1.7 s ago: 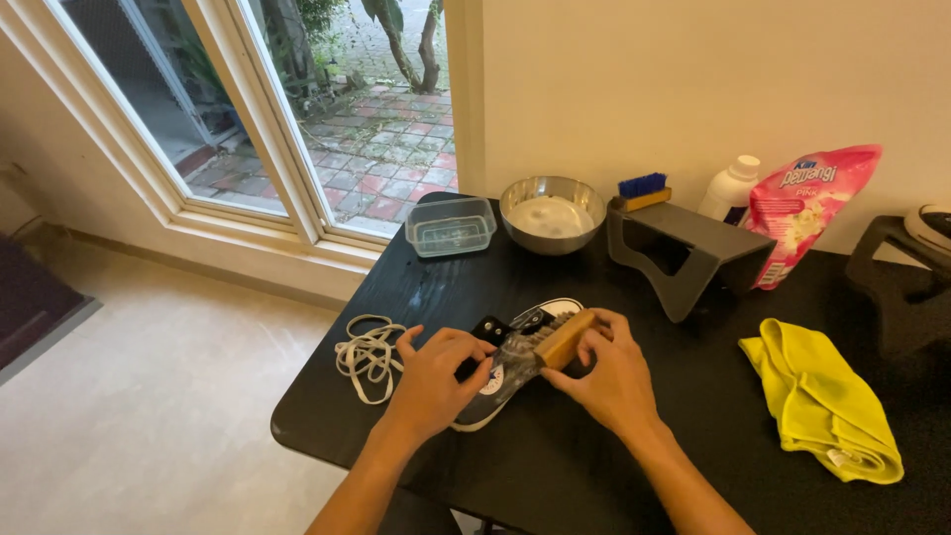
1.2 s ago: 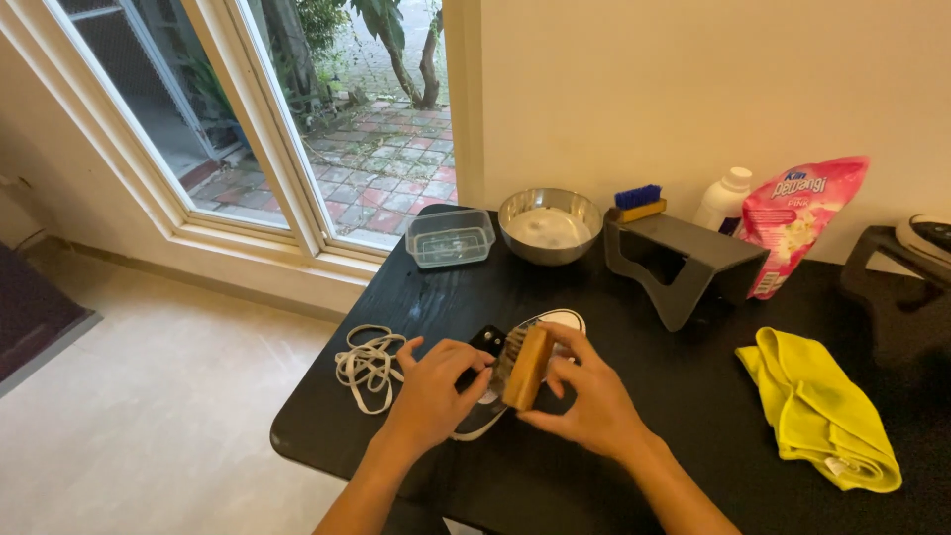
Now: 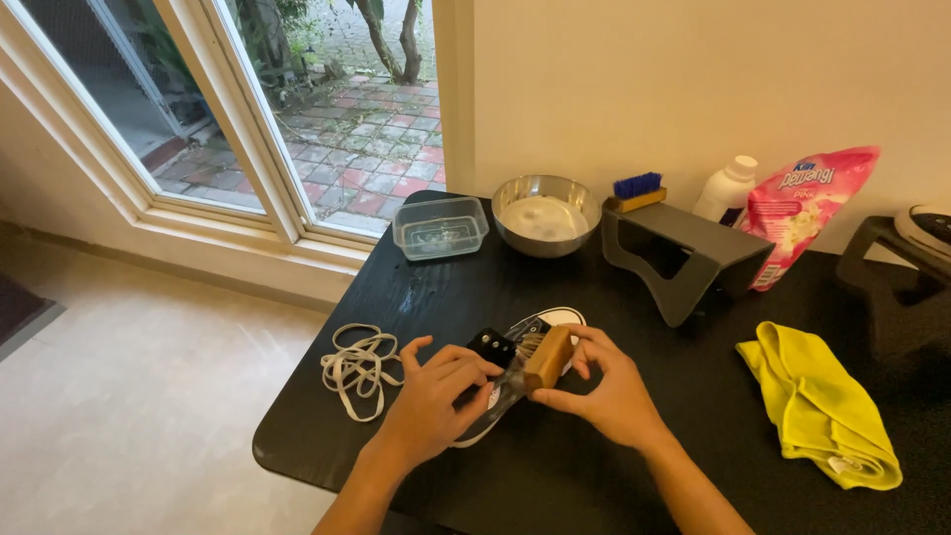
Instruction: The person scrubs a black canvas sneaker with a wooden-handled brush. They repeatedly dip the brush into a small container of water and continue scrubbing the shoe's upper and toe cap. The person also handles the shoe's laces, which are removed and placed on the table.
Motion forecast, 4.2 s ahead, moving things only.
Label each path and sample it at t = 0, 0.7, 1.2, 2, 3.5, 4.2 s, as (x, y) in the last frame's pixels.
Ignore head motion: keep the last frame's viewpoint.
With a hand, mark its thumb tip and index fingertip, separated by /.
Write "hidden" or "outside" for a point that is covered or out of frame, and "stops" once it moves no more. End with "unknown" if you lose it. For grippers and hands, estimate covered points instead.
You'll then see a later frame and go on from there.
black canvas high-top sneaker: (508, 373) (513, 374) (500, 375) (501, 374) (519, 374) (546, 370)
wooden scrub brush with brown bristles: (545, 358) (564, 355) (578, 350) (549, 363) (563, 415) (657, 420)
left hand: (490, 386)/(479, 399) (483, 384)/(473, 399) (447, 456)/(429, 379) (455, 448)/(440, 403) (495, 465)/(484, 433) (580, 420)/(585, 401)
right hand: (541, 396)/(591, 381) (558, 400)/(600, 382) (566, 391)/(606, 379) (543, 408)/(584, 394) (560, 466)/(607, 449) (644, 465)/(701, 477)

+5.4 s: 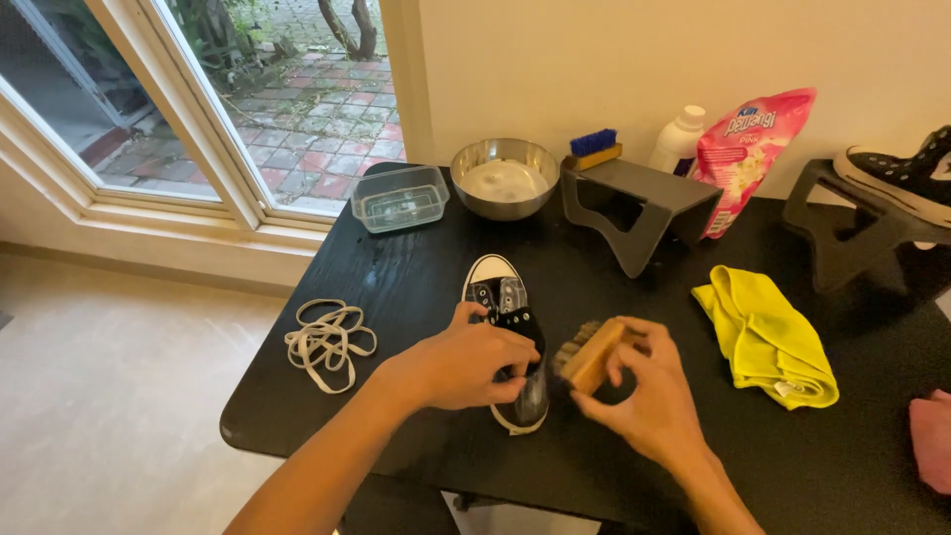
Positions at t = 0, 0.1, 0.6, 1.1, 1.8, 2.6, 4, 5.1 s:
black canvas high-top sneaker: (511, 336) (514, 333) (554, 349) (557, 328) (557, 314) (524, 315) (520, 316) (533, 303)
wooden scrub brush with brown bristles: (590, 354) (596, 355) (674, 327) (656, 304) (625, 298) (603, 270) (588, 276) (607, 266)
left hand: (520, 378)/(501, 389) (533, 374)/(511, 384) (617, 323)/(597, 332) (626, 287)/(601, 304) (609, 258)/(603, 272) (551, 261)/(569, 252) (552, 261)/(561, 260) (534, 278)/(560, 273)
right hand: (582, 396)/(618, 388) (590, 397)/(641, 392) (665, 372)/(714, 368) (648, 325)/(690, 318) (608, 331)/(659, 325) (587, 303)/(635, 299) (568, 311)/(618, 314) (588, 297)/(629, 309)

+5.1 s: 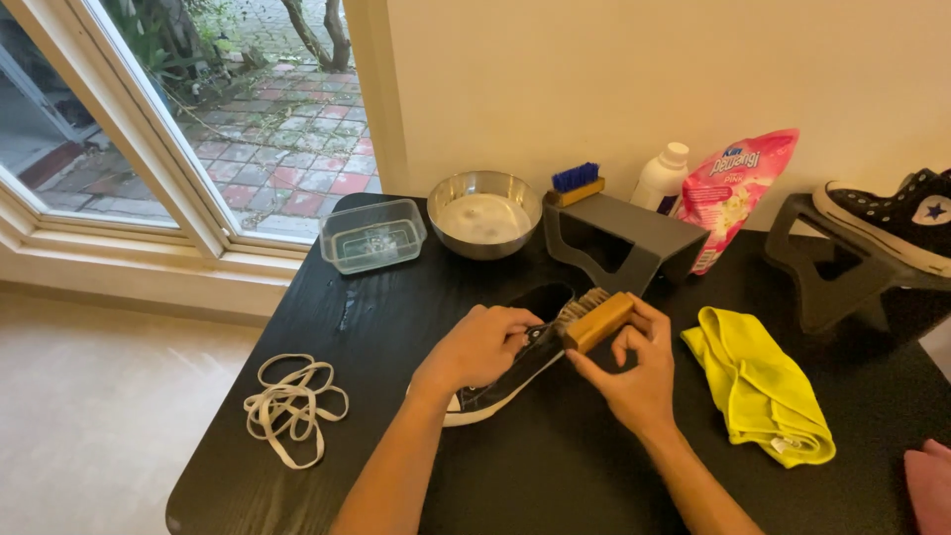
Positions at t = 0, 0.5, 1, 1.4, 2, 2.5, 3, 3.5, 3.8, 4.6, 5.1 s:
black canvas high-top sneaker: (519, 361) (506, 368) (522, 360) (521, 361) (516, 364) (512, 362) (509, 364) (508, 364) (509, 365) (498, 366) (493, 367)
wooden scrub brush with brown bristles: (596, 320) (558, 344) (608, 318) (591, 332) (616, 320) (558, 359) (558, 354) (575, 339) (592, 326) (549, 345) (520, 375)
left hand: (520, 335)/(547, 327) (517, 330)/(544, 329) (523, 333)/(540, 322) (521, 333)/(539, 324) (519, 333)/(534, 326) (524, 332)/(539, 321) (518, 332)/(533, 319) (520, 333)/(535, 320) (517, 328)/(537, 322) (513, 324)/(530, 319) (510, 323)/(526, 317)
right hand: (577, 352)/(621, 368) (547, 386)/(595, 391) (585, 350)/(640, 357) (572, 369)/(626, 370) (593, 348)/(639, 357) (540, 401)/(592, 391) (542, 398)/(595, 388) (554, 377)/(609, 376) (573, 359)/(618, 371) (538, 384)/(577, 397) (524, 414)/(563, 418)

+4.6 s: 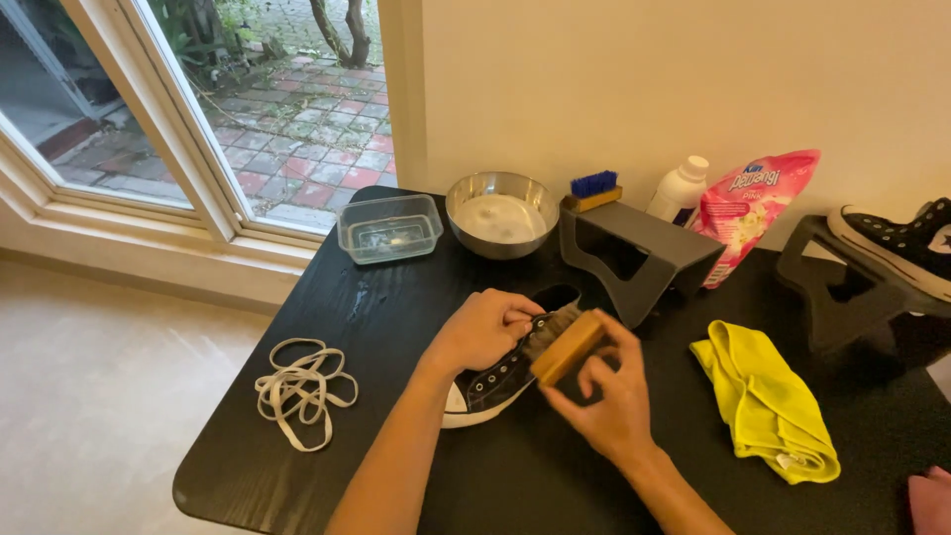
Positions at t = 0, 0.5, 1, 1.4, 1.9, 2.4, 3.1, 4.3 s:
wooden scrub brush with brown bristles: (565, 345) (533, 373) (562, 344) (535, 382) (568, 343) (569, 342) (585, 331) (530, 385)
left hand: (531, 322)/(546, 318) (527, 320)/(543, 316) (530, 322)/(546, 320) (531, 323)/(550, 314) (534, 327)/(552, 321) (542, 303)/(552, 313) (544, 333)/(555, 320) (538, 321)/(557, 314)
right hand: (551, 383)/(590, 397) (535, 412)/(575, 418) (558, 381)/(597, 395) (538, 419)/(582, 427) (558, 386)/(606, 398) (553, 382)/(606, 392) (558, 368)/(618, 381) (517, 428)/(567, 421)

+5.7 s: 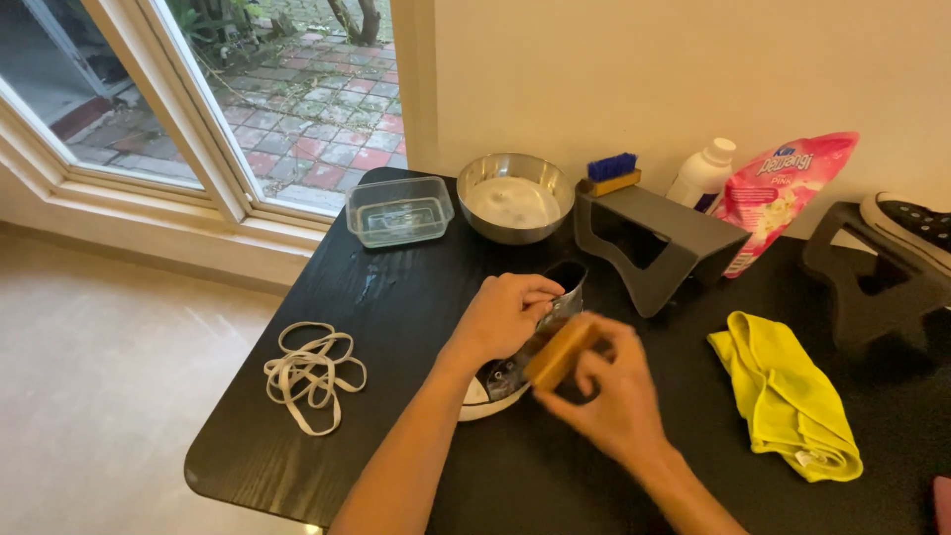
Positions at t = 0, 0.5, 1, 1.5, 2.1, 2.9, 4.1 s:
wooden scrub brush with brown bristles: (557, 352) (579, 330) (547, 354) (517, 379) (612, 321) (606, 329) (612, 332)
left hand: (545, 304)/(566, 295) (546, 303)/(567, 295) (550, 304)/(570, 294) (548, 301)/(567, 291) (555, 301)/(571, 288) (460, 349)/(457, 324) (504, 300)/(510, 303)
right hand: (548, 395)/(586, 394) (551, 372)/(600, 381) (529, 388)/(576, 395) (494, 415)/(552, 414) (592, 353)/(646, 364) (588, 360)/(644, 370) (592, 369)/(648, 374)

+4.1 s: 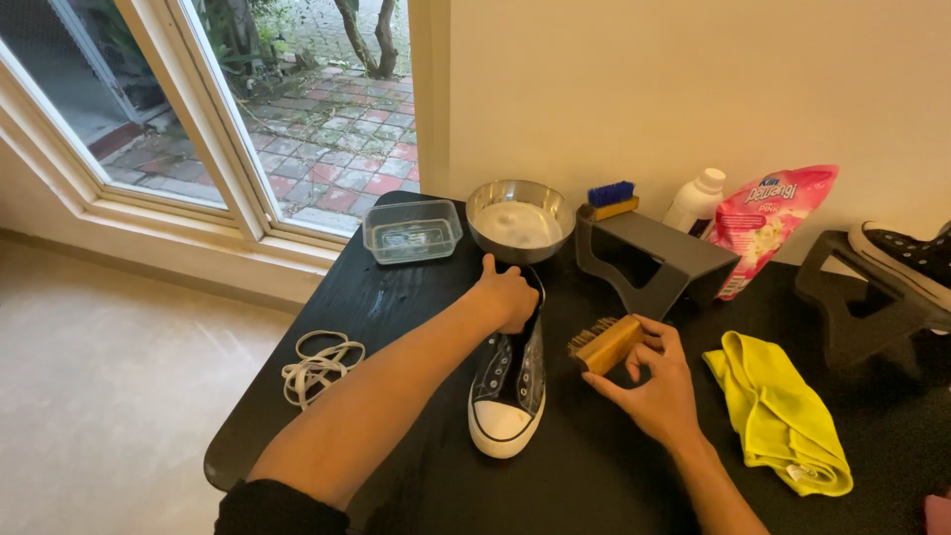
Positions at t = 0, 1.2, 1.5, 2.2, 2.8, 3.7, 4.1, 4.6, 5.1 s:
wooden scrub brush with brown bristles: (606, 343) (550, 362) (539, 344) (540, 342) (550, 332) (521, 371) (522, 360) (512, 357) (504, 378)
left hand: (506, 313)/(512, 317) (507, 349)/(505, 336) (501, 346)/(522, 323) (504, 323)/(492, 333) (495, 315)/(510, 324) (508, 317)/(509, 332) (502, 316)/(524, 322) (497, 316)/(520, 321) (492, 314)/(514, 319)
right hand: (588, 377)/(640, 383) (547, 407)/(595, 410) (532, 386)/(565, 385) (539, 378)/(564, 372) (559, 378)/(578, 358) (526, 420)/(546, 397) (528, 403)/(550, 388) (521, 398)/(542, 394) (519, 420)/(532, 402)

